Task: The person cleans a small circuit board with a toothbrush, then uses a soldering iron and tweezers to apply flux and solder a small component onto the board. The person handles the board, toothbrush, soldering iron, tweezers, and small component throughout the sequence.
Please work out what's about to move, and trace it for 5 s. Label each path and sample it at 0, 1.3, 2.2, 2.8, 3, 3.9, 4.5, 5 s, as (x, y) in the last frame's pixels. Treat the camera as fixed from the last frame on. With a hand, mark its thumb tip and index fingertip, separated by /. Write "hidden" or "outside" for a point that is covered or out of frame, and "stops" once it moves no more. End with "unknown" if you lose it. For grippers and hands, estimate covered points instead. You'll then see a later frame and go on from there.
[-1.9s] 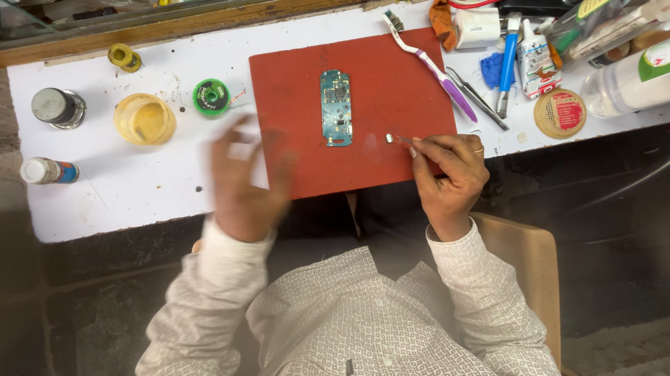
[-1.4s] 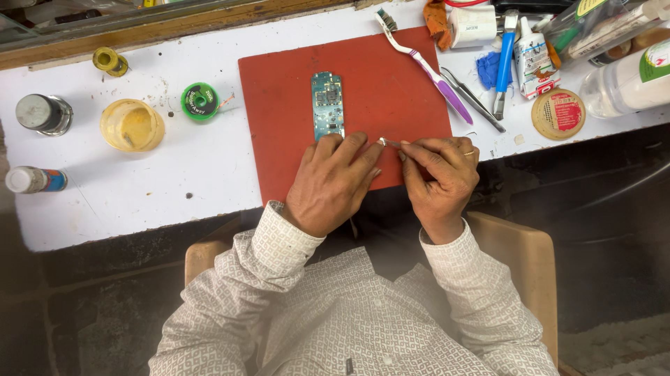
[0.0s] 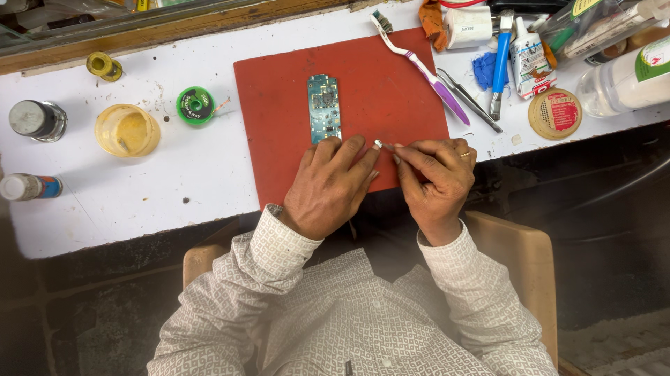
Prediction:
round yellow flux tub: (128, 131) (128, 131) (128, 131) (128, 131) (128, 131) (296, 173) (309, 176) (233, 152)
thin metal blade tool: (389, 147) (386, 148) (386, 149) (407, 151) (425, 153) (334, 161) (352, 163) (365, 165)
left hand: (373, 176)/(374, 146) (372, 171)/(371, 141) (371, 171)/(370, 141) (367, 176)/(367, 144) (249, 144)/(184, 118) (308, 186)/(288, 134) (311, 185)/(327, 154) (265, 169)/(202, 130)
right hand: (397, 151)/(397, 148) (396, 160)/(392, 152) (397, 156)/(394, 147) (419, 156)/(420, 146) (435, 158)/(438, 150) (356, 170)/(346, 164) (345, 182)/(334, 170) (381, 179)/(382, 165)

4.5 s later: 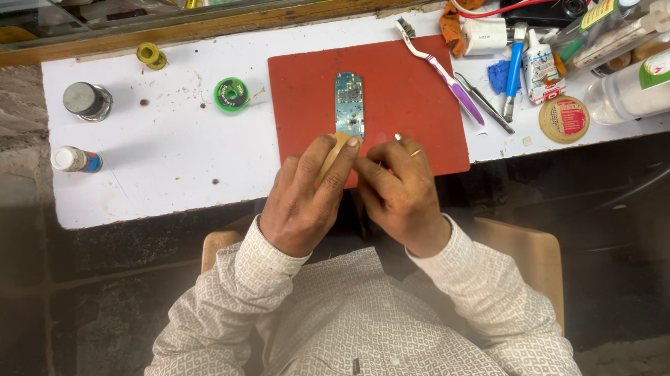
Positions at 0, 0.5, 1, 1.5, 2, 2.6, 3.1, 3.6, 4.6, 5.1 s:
round yellow flux tub: (335, 157) (263, 136) (157, 126) stops
thin metal blade tool: (372, 154) (383, 158) (415, 143) (408, 141) (407, 143) (405, 143) (411, 146) (452, 106) (457, 112) (457, 112)
blue-green phone circuit board: (349, 108) (349, 108) (349, 108) (349, 108) (349, 108) (349, 108) (349, 108) (332, 98) stops
left hand: (331, 173)/(352, 139) (287, 158)/(236, 115) (193, 147)/(118, 118) (359, 166)/(364, 148) (369, 158)/(387, 138) (373, 155)/(388, 135) (372, 155)/(386, 136) (352, 142)/(358, 124) (342, 148)/(344, 138) (341, 149)/(342, 142)
right hand: (363, 172)/(355, 158) (397, 172)/(399, 158) (424, 153)/(427, 147) (418, 152)/(417, 147) (417, 153)/(413, 150) (417, 157)/(410, 149) (424, 156)/(421, 150) (456, 115)/(463, 108) outside unknown

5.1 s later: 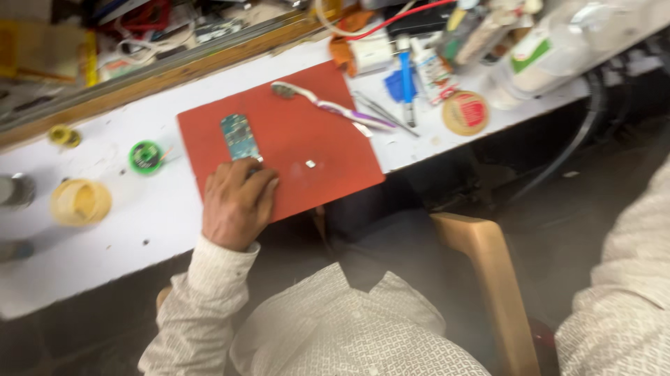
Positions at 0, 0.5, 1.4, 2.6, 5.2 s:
round yellow flux tub: (81, 203) (81, 203) (81, 203) (133, 197) (160, 199)
grey soldering iron: hidden (588, 175) (413, 178) (303, 212) hidden
left hand: (273, 182)/(272, 176) (320, 171)/(308, 165) (314, 163)/(310, 163) (183, 202)/(88, 188) (193, 206)/(112, 195)

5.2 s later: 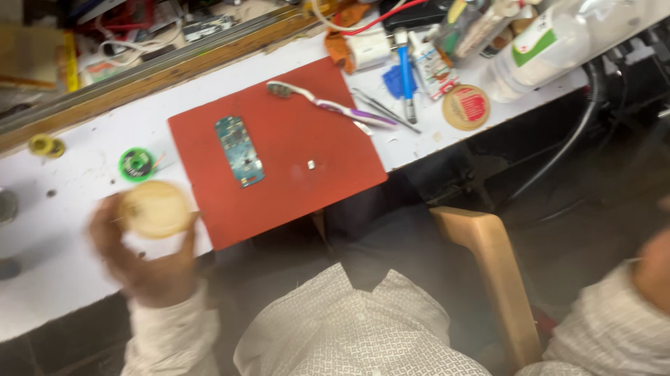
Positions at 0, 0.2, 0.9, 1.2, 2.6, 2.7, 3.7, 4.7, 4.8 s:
round yellow flux tub: (155, 209) (207, 208) (109, 213) stops
grey soldering iron: hidden (476, 201) (415, 170) (409, 187) (403, 184) stops
left hand: (190, 213)/(104, 207) (242, 217)/(169, 195) (189, 216)/(129, 201) (300, 183)/(290, 183) (313, 165)/(303, 169) stops
right hand: outside/(651, 187) (516, 201)/(491, 201) (394, 172)/(393, 156) (378, 179)/(385, 166) (364, 177)/(372, 167) stops

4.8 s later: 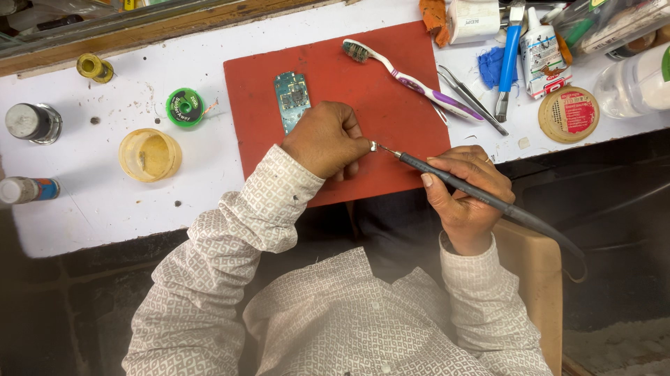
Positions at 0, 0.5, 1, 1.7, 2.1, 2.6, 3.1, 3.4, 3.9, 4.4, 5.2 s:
grey soldering iron: (465, 188) (464, 188) (468, 192) (465, 187) (466, 186) (466, 185) (468, 186) (469, 185) (467, 183) (466, 179) (492, 181)
left hand: (367, 144)/(354, 147) (366, 144)/(355, 147) (367, 144)/(354, 147) (363, 153)/(362, 137) stops
right hand: (422, 171)/(433, 159) (421, 172)/(432, 160) (424, 175)/(435, 165) (420, 170)/(430, 159) (421, 169)/(431, 158) (423, 168)/(432, 157) (424, 169)/(433, 158) (422, 168)/(432, 157) (422, 169)/(432, 157) (423, 167)/(433, 155) (448, 173)/(455, 157)

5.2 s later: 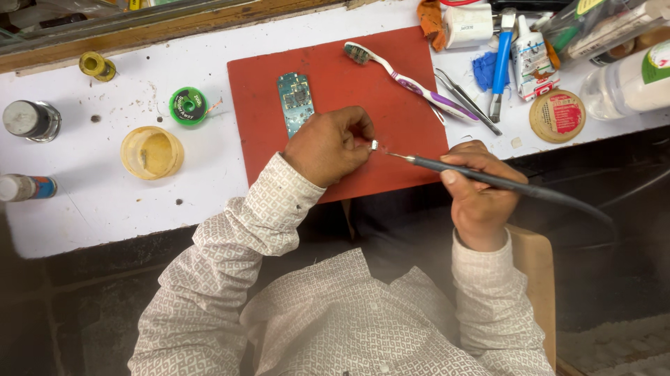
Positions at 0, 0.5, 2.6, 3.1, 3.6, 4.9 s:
grey soldering iron: (487, 179) (650, 221) hidden hidden hidden hidden
left hand: (366, 149)/(366, 139) (354, 151)/(352, 139) (345, 169)/(340, 157) (354, 190)/(349, 174) (216, 178)/(189, 172) (218, 163)/(111, 141)
right hand: (444, 172)/(451, 156) (652, 246)/(666, 233) unknown

